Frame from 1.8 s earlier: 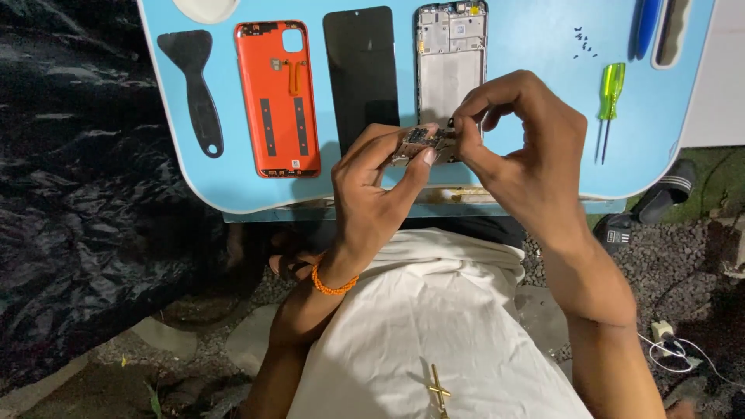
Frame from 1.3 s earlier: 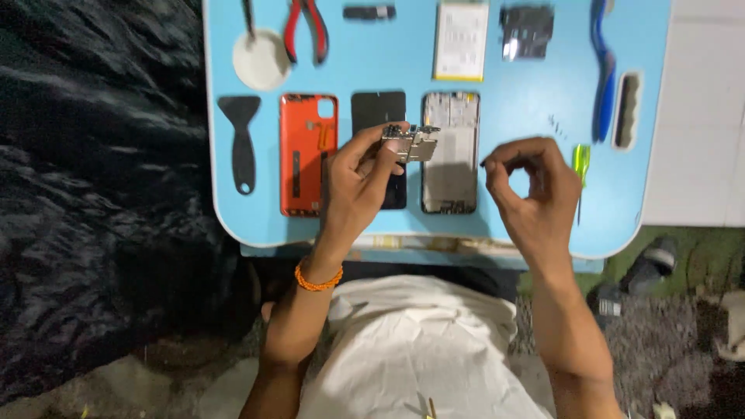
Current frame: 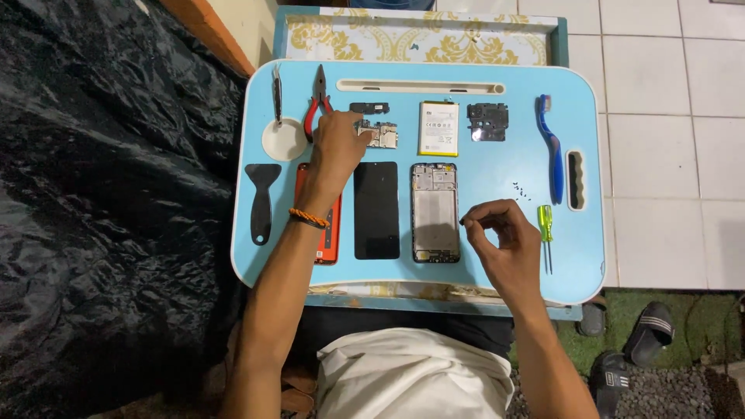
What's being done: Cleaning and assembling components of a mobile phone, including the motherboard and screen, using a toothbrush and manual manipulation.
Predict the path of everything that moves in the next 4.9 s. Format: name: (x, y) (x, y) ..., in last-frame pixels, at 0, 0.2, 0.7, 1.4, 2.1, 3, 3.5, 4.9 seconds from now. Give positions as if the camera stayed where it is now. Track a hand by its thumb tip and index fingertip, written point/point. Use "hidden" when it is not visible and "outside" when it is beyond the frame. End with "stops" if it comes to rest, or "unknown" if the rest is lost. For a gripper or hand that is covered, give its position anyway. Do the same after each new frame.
phone motherboard: (377, 135) (379, 135) (381, 128) (389, 122) stops
tiny black camera module: (462, 221) (461, 220) (459, 213) (458, 194) (451, 202) (438, 200) (430, 208) hidden
blue toothbrush: (553, 148) (553, 148) (553, 148) (553, 148) (553, 148) (581, 120) (488, 218) (476, 230)
left hand: (366, 131)/(358, 114) (369, 132)/(359, 117) (368, 121)/(362, 103) (451, 207)/(455, 188) (449, 212)/(451, 195) (437, 208)/(442, 192) (430, 213)/(433, 201) (430, 211)/(434, 195)
right hand: (465, 223)/(470, 216) (465, 222)/(470, 217) (462, 215)/(467, 211) (455, 196)/(465, 197) (559, 206)/(567, 200) (577, 140)/(590, 108) (489, 225)/(480, 212) (477, 240)/(473, 217)

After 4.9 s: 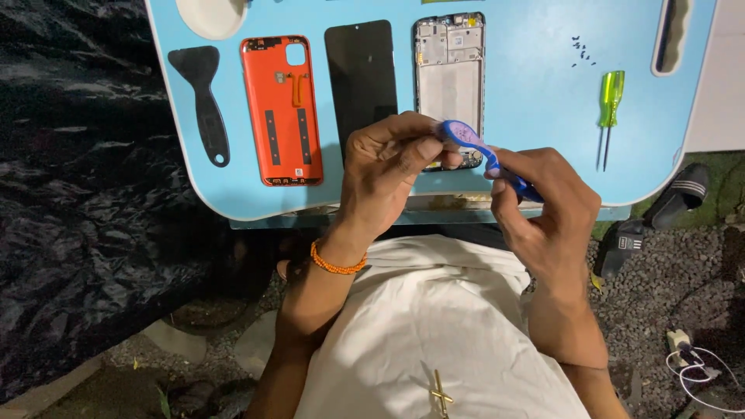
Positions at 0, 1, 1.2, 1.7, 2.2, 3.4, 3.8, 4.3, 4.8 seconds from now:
tiny black camera module: hidden hidden (434, 148) (426, 147) (419, 138) hidden hidden (413, 138) hidden
blue toothbrush: (494, 163) (493, 182) (506, 184) (499, 186) (493, 184) (486, 175) (487, 174) (495, 184) (498, 192)
left hand: (432, 154)/(439, 127) (425, 153)/(433, 140) (426, 153)/(434, 143) (418, 151)/(428, 140) (412, 142)/(424, 134) (416, 149)/(426, 136) (414, 147)/(424, 133) (409, 138)/(418, 128) (406, 137)/(415, 127)
right hand: (495, 184)/(493, 153) (499, 179)/(485, 163) (517, 180)/(501, 163) (509, 182)/(490, 164) (500, 175)/(480, 160) (493, 169)/(475, 150) (494, 167)/(476, 149) (497, 173)/(479, 156) (489, 176)/(472, 162)

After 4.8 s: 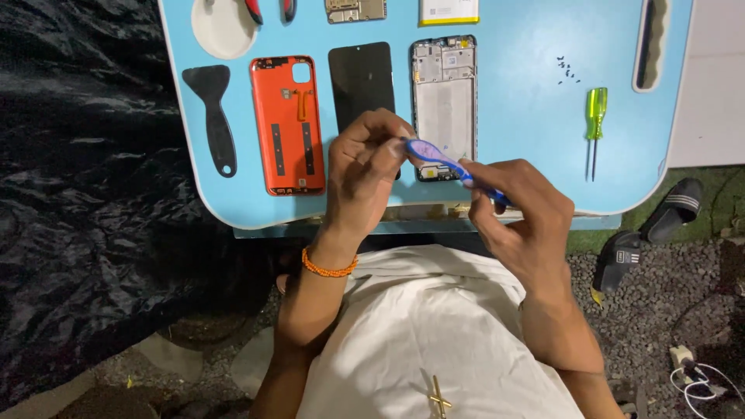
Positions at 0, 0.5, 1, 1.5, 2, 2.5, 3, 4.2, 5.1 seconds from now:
tiny black camera module: hidden hidden hidden hidden (371, 115) (366, 19) (367, 22) (448, 149) (441, 162)
blue toothbrush: (463, 175) (460, 173) (454, 164) (454, 162) (463, 153) (543, 129) (556, 129) (504, 115) (488, 146)
left hand: (398, 143)/(407, 134) (411, 147)/(417, 140) (412, 149)/(419, 143) (408, 149)/(414, 138) (408, 149)/(413, 144) (335, 97)/(330, 83) (363, 30)/(361, 13) (442, 159)/(445, 147) (436, 166)/(449, 159)
right hand: (478, 179)/(461, 166) (475, 178)/(456, 163) (471, 171)/(452, 157) (470, 170)/(451, 157) (478, 162)/(457, 150) (532, 157)/(534, 129) (543, 155)/(545, 133) (452, 155)/(467, 166) (447, 161)/(457, 167)

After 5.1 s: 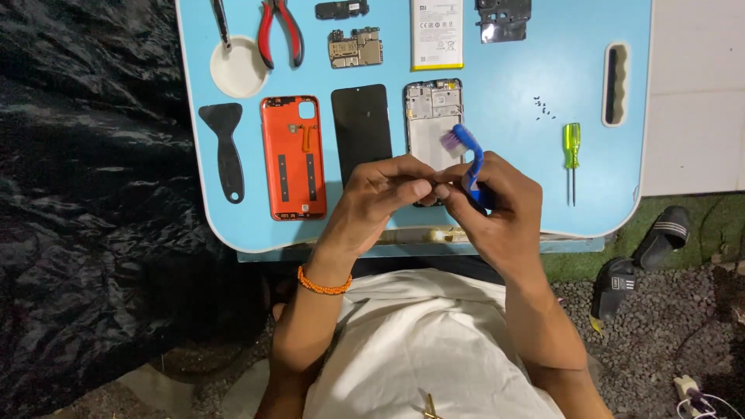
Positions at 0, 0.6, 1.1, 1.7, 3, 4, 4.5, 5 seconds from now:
tiny black camera module: (433, 183) (434, 181) (420, 168) (405, 155) (390, 153) (417, 164) (421, 167) (545, 90)
blue toothbrush: (474, 169) (469, 167) (483, 162) (457, 178) (590, 26) (574, 39) stops
left hand: (428, 186)/(440, 181) (426, 182)/(434, 180) (409, 169)/(420, 169) (395, 160)/(404, 157) (380, 160)/(387, 156) (410, 168)/(418, 166) (415, 171)/(424, 171) (398, 173)/(406, 168)
right hand: (439, 183)/(448, 187) (435, 184)/(441, 180) (474, 178)/(455, 180) (459, 182)/(450, 170) (585, 47)/(590, 36) (429, 167)/(420, 156) (429, 172)/(427, 165) (538, 97)/(551, 84)

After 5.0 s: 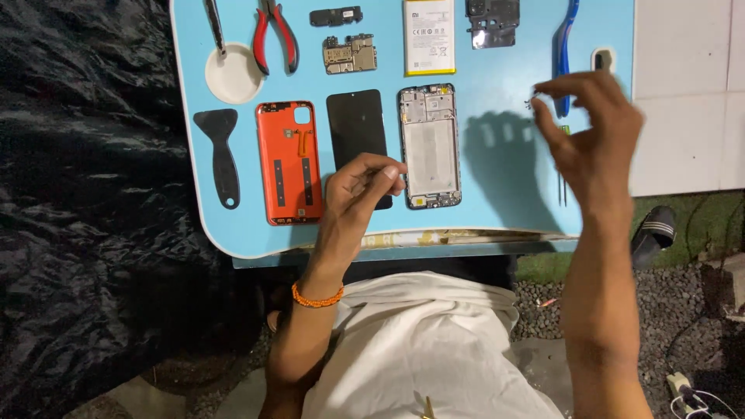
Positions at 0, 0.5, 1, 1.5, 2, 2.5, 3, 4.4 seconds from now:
phone motherboard: (350, 55) (350, 55) (350, 55) (353, 53) (357, 52) (386, 128) (396, 162) (407, 188)
tiny black camera module: (534, 94) (549, 96) (501, 126) (514, 146) (507, 152) (453, 154) (410, 155) (417, 178)
left hand: (394, 176)/(402, 171) (380, 171)/(389, 170) (328, 117)/(324, 95) (332, 67)/(343, 16) (343, 63)/(357, 23) (370, 136)/(366, 92) (386, 164)/(382, 139) (403, 193)/(400, 171)
right hand: (528, 101)/(540, 88) (546, 102)/(557, 91) (495, 132)/(507, 120) (507, 153)/(519, 141) (499, 162)/(512, 147) (447, 164)/(459, 147) (417, 157)/(415, 149) (416, 179)/(420, 168)

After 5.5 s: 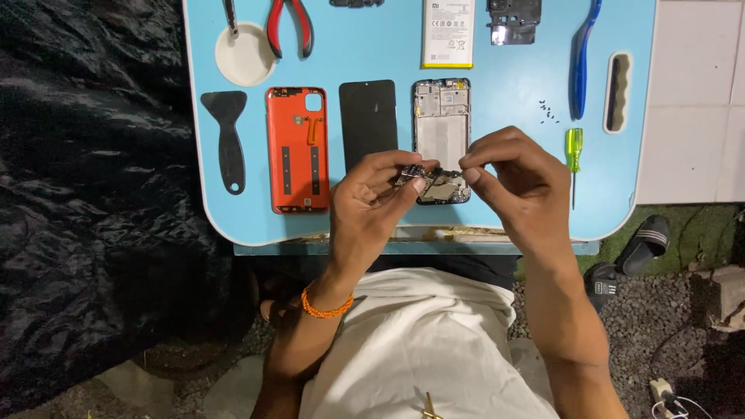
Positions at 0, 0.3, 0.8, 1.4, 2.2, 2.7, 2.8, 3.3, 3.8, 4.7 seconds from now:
tiny black camera module: (439, 172) (438, 172) (438, 175) (432, 174) (433, 171) (429, 172) (426, 176) (427, 173) (432, 172) (428, 159)
left hand: (422, 184)/(418, 158) (420, 183)/(418, 156) (420, 185)/(418, 154) (418, 182)/(417, 152) (420, 183)/(417, 151) (422, 184)/(413, 154) (428, 186)/(414, 155) (429, 183)/(416, 149) (425, 177)/(413, 148) (409, 192)/(403, 148)
right hand: (466, 169)/(464, 160) (461, 173)/(460, 161) (448, 176)/(441, 168) (443, 177)/(438, 168) (438, 172)/(438, 164) (441, 181)/(444, 163) (436, 185)/(443, 166) (440, 183)/(449, 167) (435, 179)/(442, 167) (448, 164)/(455, 149)

